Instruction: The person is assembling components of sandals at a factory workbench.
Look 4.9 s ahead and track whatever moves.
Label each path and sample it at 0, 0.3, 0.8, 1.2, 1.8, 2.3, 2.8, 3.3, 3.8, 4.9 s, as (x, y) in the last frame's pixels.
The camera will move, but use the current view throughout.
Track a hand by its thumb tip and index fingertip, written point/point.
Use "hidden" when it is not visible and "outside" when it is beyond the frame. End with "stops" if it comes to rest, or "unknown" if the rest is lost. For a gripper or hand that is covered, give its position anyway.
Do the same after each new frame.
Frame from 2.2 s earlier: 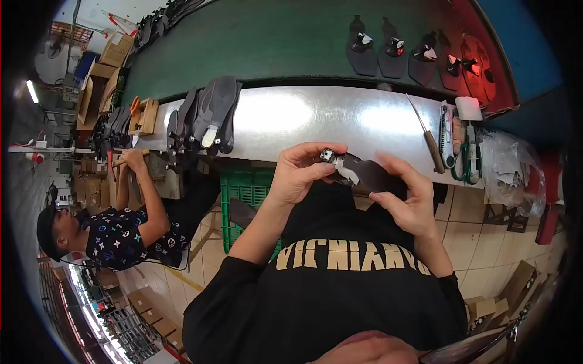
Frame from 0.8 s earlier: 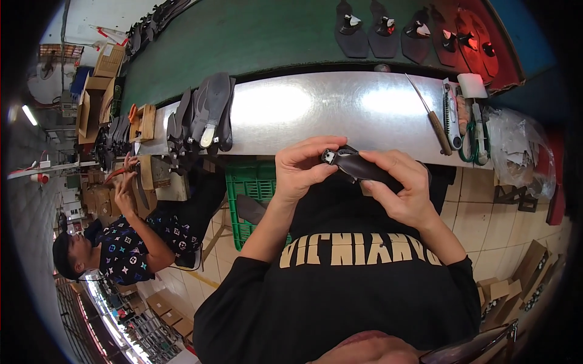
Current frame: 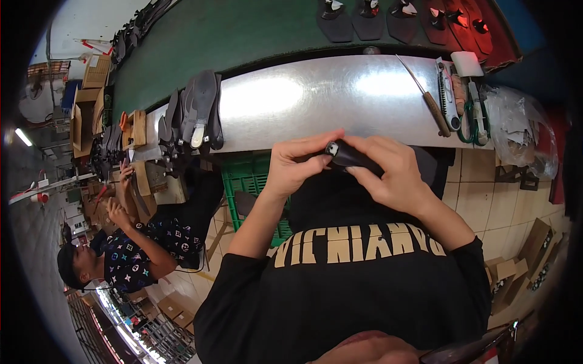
black heeled sandal sole: (373, 161) (373, 159) (371, 162) (367, 158) (376, 162) (367, 168) (310, 98) (329, 84) (353, 90) (350, 77)
wooden-handled awl: (427, 98) (427, 98) (427, 98) (427, 98) (427, 98) (427, 98) (424, 93) (387, 119) (349, 145) (339, 168)
left hand: (325, 163)/(337, 142) (327, 154)/(339, 133) (331, 152)/(339, 131) (329, 149)/(336, 128) (331, 151)/(347, 147) (340, 167)/(344, 163) (272, 130)/(283, 121) (302, 119)/(314, 121) (314, 122)/(326, 128) (258, 119)/(303, 126)
right hand: (358, 169)/(351, 143) (358, 168)/(352, 157) (350, 177)/(353, 159) (350, 169)/(353, 158) (358, 164)/(365, 160) (356, 171)/(362, 167) (425, 99)/(427, 81) (376, 151)/(367, 124) (356, 153)/(344, 136) (344, 174)/(337, 164)

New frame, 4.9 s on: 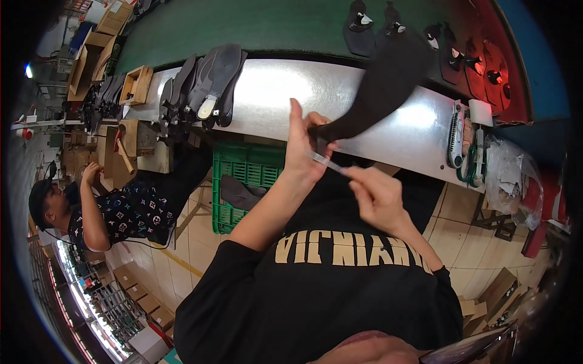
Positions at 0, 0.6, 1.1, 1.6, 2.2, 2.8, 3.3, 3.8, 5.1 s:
black heeled sandal sole: (375, 93) (295, 94) (169, 89) (188, 79) stops
wooden-handled awl: (351, 175) (333, 186) (380, 152) (370, 155) (364, 157) (370, 165) (423, 151) (426, 123) (357, 170)
black block-heeled sandal sole: (240, 192) (240, 192) (240, 192) (240, 192) (240, 205) (357, 146) (407, 152) (402, 143) (302, 197)
stack of black heeled soles: hidden hidden (249, 199) (249, 199) (250, 207) (365, 131) (413, 149) (415, 151) (411, 145)
left hand: (283, 107)/(325, 127) (298, 111)/(325, 127) (151, 91)/(154, 90) (242, 211)/(250, 184) (235, 212)/(232, 200) (332, 140)/(334, 128) (391, 103)/(394, 84) (373, 117)/(374, 92) (308, 116)/(360, 138)
right hand: (354, 182)/(351, 171) (343, 186)/(342, 180) (379, 157)/(377, 157) (370, 161)/(369, 158) (368, 164)/(367, 162) (355, 172)/(359, 141) (408, 155)/(406, 138) (414, 126)/(409, 116) (359, 174)/(357, 137)

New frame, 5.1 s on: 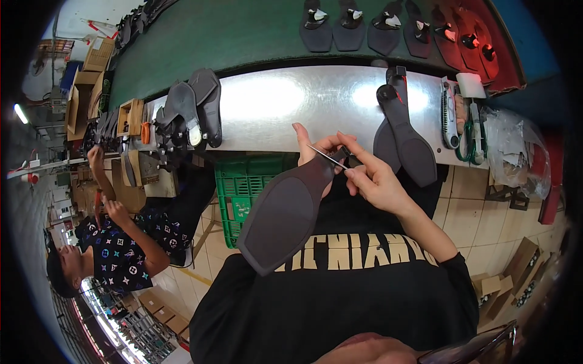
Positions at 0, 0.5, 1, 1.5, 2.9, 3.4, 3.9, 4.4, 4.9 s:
wooden-handled awl: (348, 169) (350, 169) (350, 170) (348, 178) (356, 167) (377, 155) (371, 163) (377, 153) (370, 151)
black block-heeled sandal sole: (290, 207) (329, 218) (342, 230) (348, 226) (343, 228) (378, 197) (355, 215) (338, 223) (353, 222)
left hand: (292, 123)/(348, 136) (297, 127)/(351, 137) (301, 138)/(350, 153) (301, 137)/(349, 152) (315, 137)/(352, 147) (327, 135)/(343, 128) (335, 146)/(345, 134) (323, 136)/(350, 136) (314, 135)/(352, 143)
right hand: (351, 173)/(343, 136) (351, 172)/(344, 140) (351, 173)/(340, 153) (348, 181)/(340, 154) (355, 171)/(345, 147) (366, 160)/(359, 169) (358, 172)/(362, 181) (357, 158)/(354, 152) (354, 154)/(349, 145)

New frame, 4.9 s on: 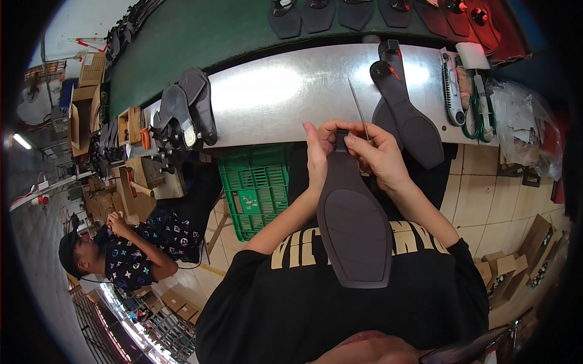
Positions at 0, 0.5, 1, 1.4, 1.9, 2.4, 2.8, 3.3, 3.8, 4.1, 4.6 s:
wooden-handled awl: (367, 135) (369, 137) (366, 136) (370, 137) (395, 114) (424, 87) (419, 89) (430, 92) stops
black block-heeled sandal sole: (352, 214) (357, 219) (357, 212) (368, 212) (316, 104) (167, 101) stops
black pointed heeled sandal sole: (284, 15) (284, 15) (284, 15) (284, 15) (284, 15) (284, 15) (274, 9) (309, 91) (360, 127) (353, 142) (352, 145)
left hand: (304, 122)/(347, 127) (307, 126)/(347, 137) (299, 127)/(345, 131) (310, 127)/(348, 134) (221, 109)/(217, 96) (170, 102)/(152, 98) (288, 11)/(271, 4) (304, 59)/(305, 41) (315, 136)/(315, 112) (313, 143)/(311, 117) (314, 145)/(312, 119)
right hand: (349, 139)/(344, 129) (349, 142)/(346, 133) (347, 141)/(343, 130) (350, 140)/(348, 133) (393, 116)/(382, 101) (426, 90)/(421, 74) (420, 95)/(418, 75) (399, 98)/(395, 80) (366, 154)/(383, 136) (361, 163)/(358, 125) (358, 166)/(354, 130)

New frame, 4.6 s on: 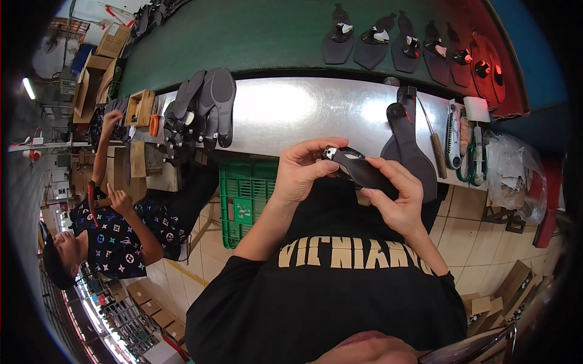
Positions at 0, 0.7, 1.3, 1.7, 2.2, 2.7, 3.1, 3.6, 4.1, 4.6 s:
black pointed heeled sandal sole: (366, 172) (369, 175) (369, 180) (368, 182) (368, 180) (369, 186) (365, 184) (367, 187) (370, 204) (336, 121)
left hand: (334, 167)/(337, 143) (335, 168)/(338, 148) (333, 176)/(343, 156) (331, 178)/(345, 160) (334, 171)/(347, 151) (338, 173)/(349, 153) (331, 164)/(345, 147) (340, 163)/(350, 170) (347, 185)/(349, 181) (295, 143)/(308, 137)
right hand: (368, 190)/(372, 160) (370, 188)/(370, 160) (366, 187)/(367, 161) (363, 190)/(360, 164) (362, 185)/(361, 176) (357, 196)/(361, 182) (356, 197)/(360, 187) (359, 185)/(369, 183) (360, 191)/(363, 189) (433, 137)/(436, 124)

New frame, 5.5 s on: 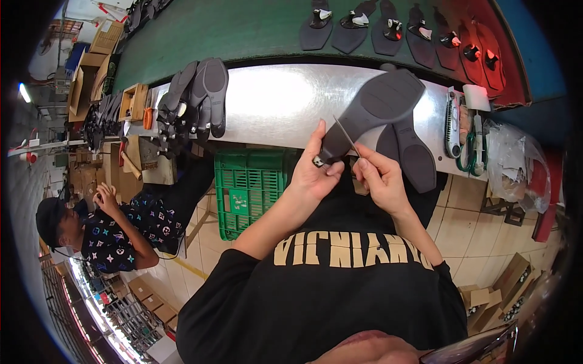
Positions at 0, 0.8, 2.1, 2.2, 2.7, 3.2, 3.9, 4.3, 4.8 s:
wooden-handled awl: (360, 157) (342, 169) (344, 174) (337, 175) (352, 148) (350, 161) (346, 166) (350, 164) (364, 161)
black pointed heeled sandal sole: (369, 111) (363, 145) (299, 92) (304, 89) (291, 109) (282, 119) (286, 124) (291, 116) (304, 122)
left hand: (314, 123)/(332, 132) (257, 146)/(325, 149) (276, 117)/(329, 119) (278, 117)/(332, 109) (336, 152)/(331, 119) (341, 166)/(329, 126) (339, 167)/(327, 131) (338, 170)/(328, 132) (328, 160)/(328, 140)
right hand: (359, 165)/(353, 141) (348, 173)/(343, 166) (342, 181)/(338, 171) (343, 173)/(336, 152) (355, 155)/(345, 130) (352, 163)/(339, 144) (349, 166)/(337, 150) (352, 164)/(337, 159) (355, 163)/(351, 147)

